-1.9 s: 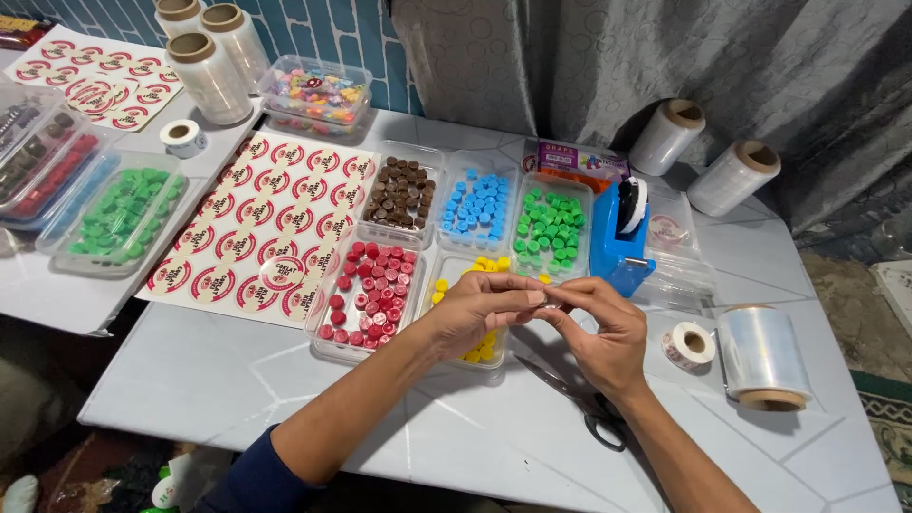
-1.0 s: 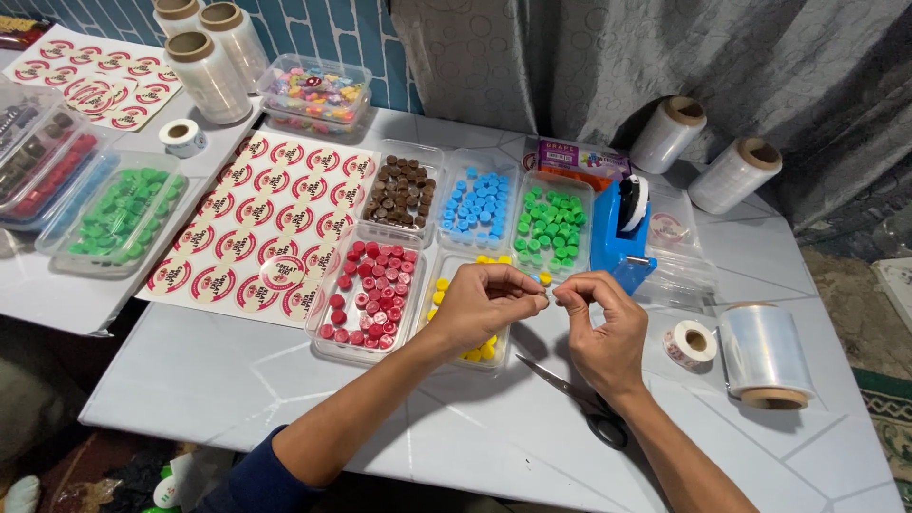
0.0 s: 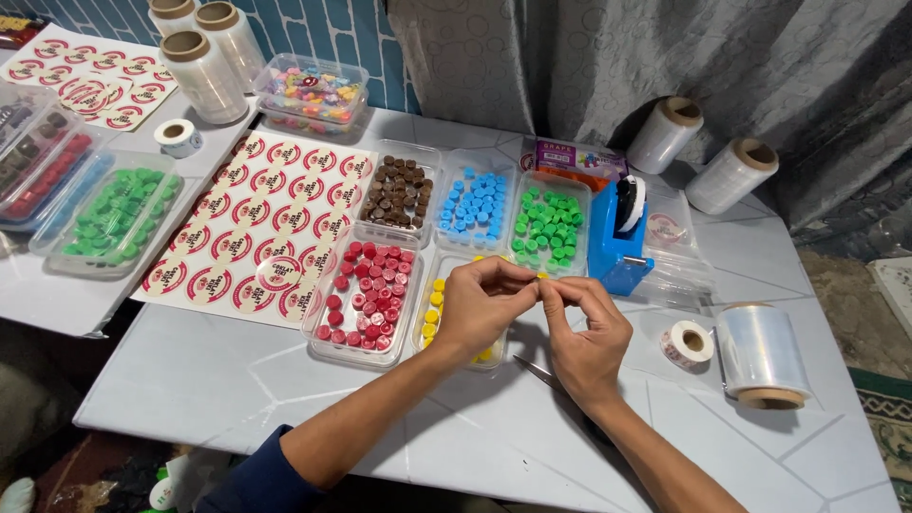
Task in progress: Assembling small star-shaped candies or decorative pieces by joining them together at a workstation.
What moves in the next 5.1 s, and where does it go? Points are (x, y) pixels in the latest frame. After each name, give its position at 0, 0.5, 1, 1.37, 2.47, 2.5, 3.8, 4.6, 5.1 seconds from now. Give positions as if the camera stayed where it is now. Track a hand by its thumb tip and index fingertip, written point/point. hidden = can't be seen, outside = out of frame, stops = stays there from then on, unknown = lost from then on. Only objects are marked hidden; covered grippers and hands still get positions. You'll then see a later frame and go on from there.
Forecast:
small brown candy in clear wrap: (540, 288) (539, 295) (538, 303) (538, 310) (531, 301) (530, 300) (525, 291) stops
strip of clear adhesive tape: hidden hidden hidden hidden hidden hidden (635, 239) (629, 260) (634, 269)
left hand: (545, 287)/(536, 274) (540, 278)/(535, 269) (538, 309)/(536, 258) (541, 321)/(540, 264) (532, 307)/(535, 266) (531, 303)/(533, 265) (527, 299)/(528, 282) stops
right hand: (544, 284)/(542, 282) (555, 306)/(535, 280) (535, 321)/(538, 270) (530, 315)/(536, 303) (537, 312)/(545, 287) (542, 310)/(551, 284) (638, 245)/(637, 246) (628, 272)/(634, 264) (624, 278)/(661, 269)

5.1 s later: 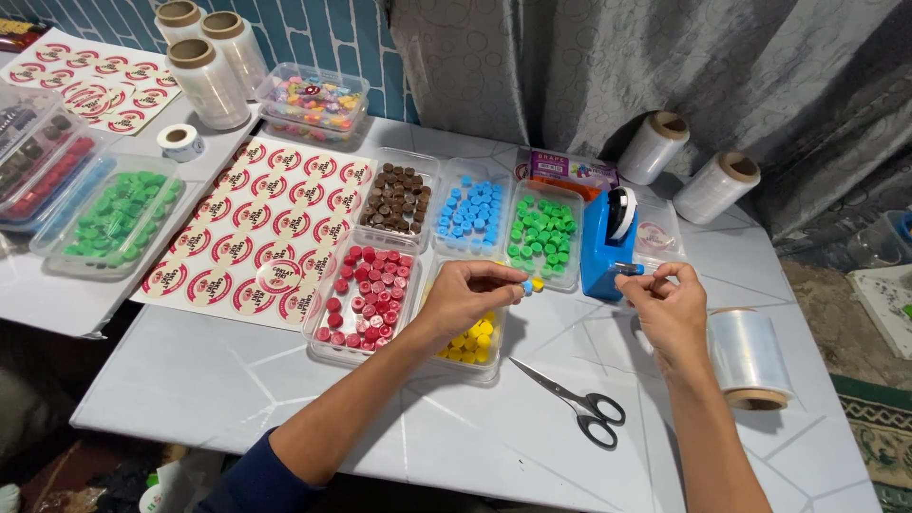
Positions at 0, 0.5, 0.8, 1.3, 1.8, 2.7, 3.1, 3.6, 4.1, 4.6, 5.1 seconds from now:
strip of clear adhesive tape: (627, 274) (627, 275) (624, 275) (609, 283) (547, 288) (537, 295) (534, 301) (535, 300) hidden hidden hidden
left hand: (523, 294)/(524, 278) (522, 296)/(525, 280) (521, 295)/(524, 280) (522, 294)/(523, 278) (525, 293)/(526, 274) (531, 303)/(530, 281) (531, 314)/(529, 281) (531, 297)/(533, 284) stops
right hand: (617, 282)/(652, 274) (616, 285)/(650, 276) (615, 283)/(647, 277) (602, 290)/(634, 280) (562, 291)/(556, 284) (542, 297)/(546, 293) (533, 302)/(560, 283) (552, 302)/(568, 257) (557, 289)/(562, 272) (543, 296)/(545, 278) (535, 303)/(561, 261)

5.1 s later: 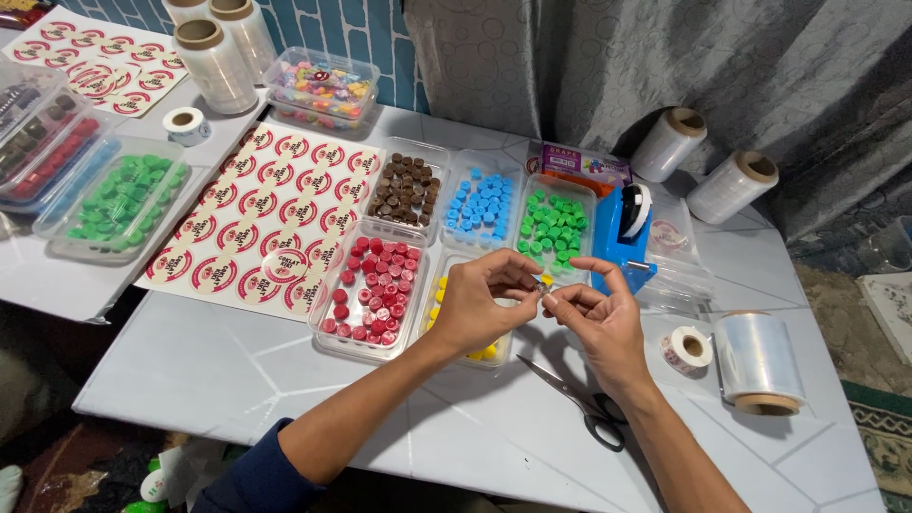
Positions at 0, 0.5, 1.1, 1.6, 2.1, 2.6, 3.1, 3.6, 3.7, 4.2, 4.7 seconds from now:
small brown candy in clear wrap: (542, 288) (542, 290) (547, 295) (544, 294) (541, 289) (545, 298) stops
right hand: (546, 301)/(573, 259) (546, 300)/(573, 261) (546, 298)/(572, 262) (541, 306)/(564, 261) (532, 314)/(561, 262) (534, 310)/(562, 266) (538, 315)/(563, 269) (536, 315)/(564, 261) (536, 314)/(563, 260) (536, 317)/(560, 262) (541, 311)/(569, 262)

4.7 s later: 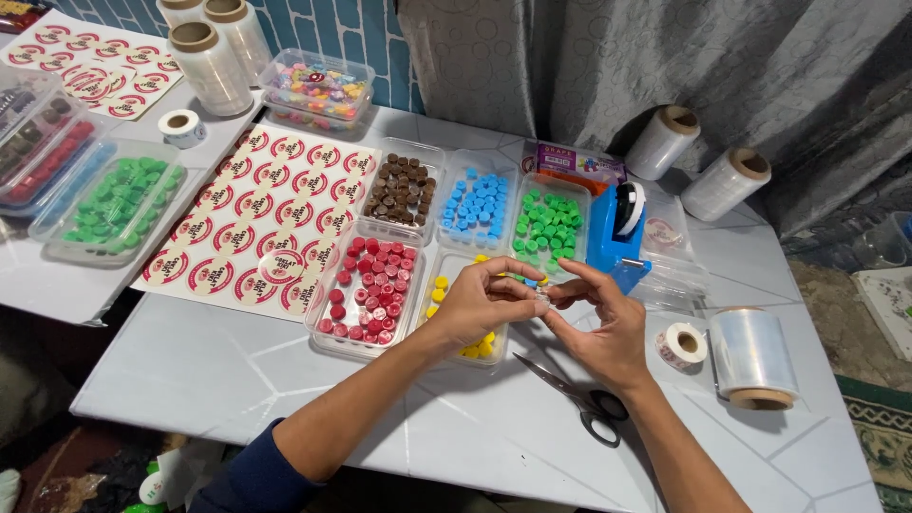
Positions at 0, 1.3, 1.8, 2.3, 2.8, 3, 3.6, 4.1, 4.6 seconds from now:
left hand: (544, 313)/(542, 276) (544, 320)/(548, 293) (540, 309)/(551, 284) (512, 281)/(533, 254) (507, 272)/(522, 242) (514, 283)/(528, 268) (514, 290)/(523, 285) (513, 294)/(523, 289) (496, 263)/(510, 245)
right hand: (536, 309)/(563, 260) (538, 311)/(549, 268) (538, 309)/(544, 278) (549, 302)/(555, 282) (549, 299)/(546, 288) (563, 286)/(562, 277) (665, 258)/(660, 252) (683, 256)/(684, 259) (673, 293)/(670, 288)

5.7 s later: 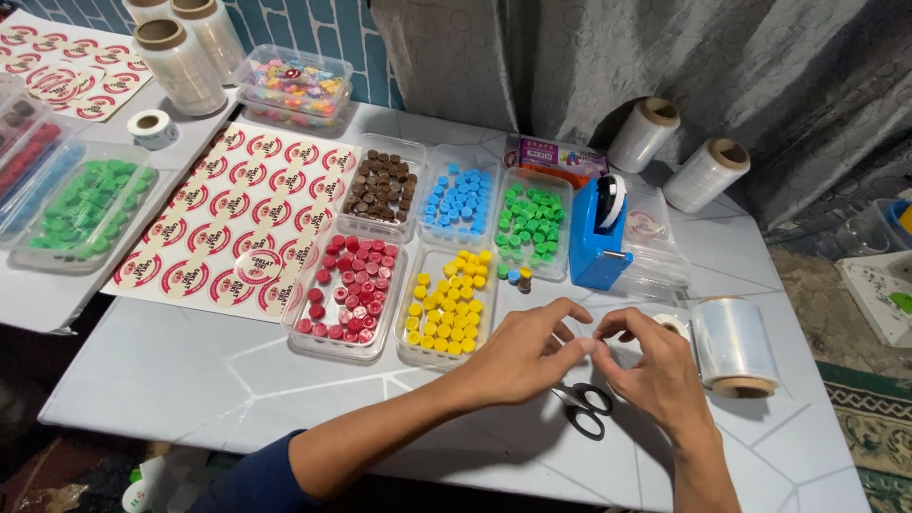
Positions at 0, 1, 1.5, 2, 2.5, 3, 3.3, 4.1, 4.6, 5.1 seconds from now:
black-handled scissors: (567, 398) (567, 398) (567, 398) (569, 395) (596, 409) (620, 421) (650, 394) (589, 279) (591, 272) (640, 383)
left hand: (592, 341)/(592, 322) (590, 337)/(588, 303) (579, 335)/(583, 299) (578, 346)/(582, 289) (581, 347)/(580, 294) (581, 348)/(584, 306) (579, 349)/(585, 309) (580, 345)/(571, 300) (573, 346)/(581, 308) (566, 350)/(575, 296)
right hand: (596, 343)/(604, 335) (648, 324)/(656, 304) (653, 342)/(653, 322) (591, 423)/(582, 393) (635, 447)/(604, 402) (650, 450)/(626, 436) (658, 419)/(643, 390) (583, 302)/(589, 272) (577, 295)/(589, 268) (647, 402)/(634, 401)

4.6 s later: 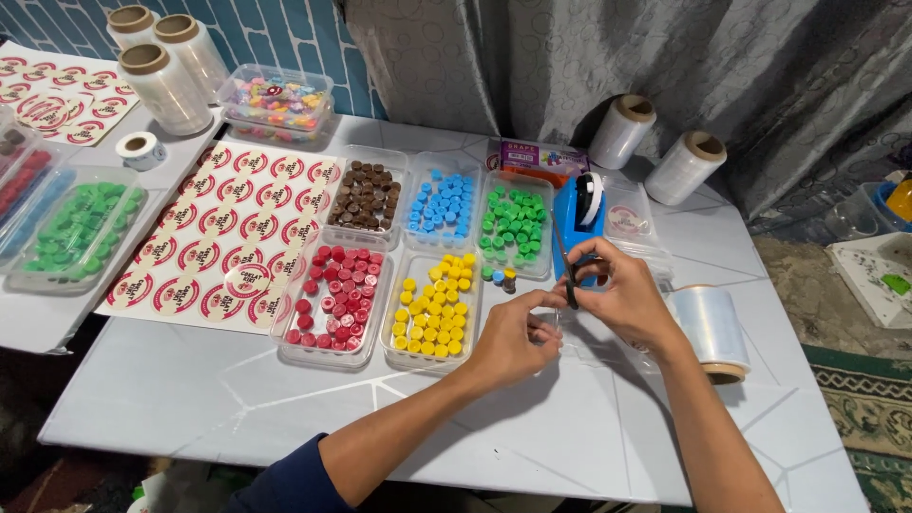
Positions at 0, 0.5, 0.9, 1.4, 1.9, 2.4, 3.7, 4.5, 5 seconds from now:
black-handled scissors: (569, 271) (620, 377) (614, 417) (604, 410) (598, 400) (594, 403) (599, 396) (580, 360) (577, 357)
left hand: (554, 344)/(561, 306) (548, 348)/(555, 295) (553, 354)/(551, 293) (556, 352)/(547, 288) stops
right hand: (556, 293)/(566, 266) (626, 395)/(615, 395) (635, 410)/(622, 445) (609, 412)/(606, 435) (594, 402)/(589, 421) (590, 410)/(589, 418) (599, 398)/(589, 414) (584, 362)/(574, 376) (578, 358)/(572, 372)

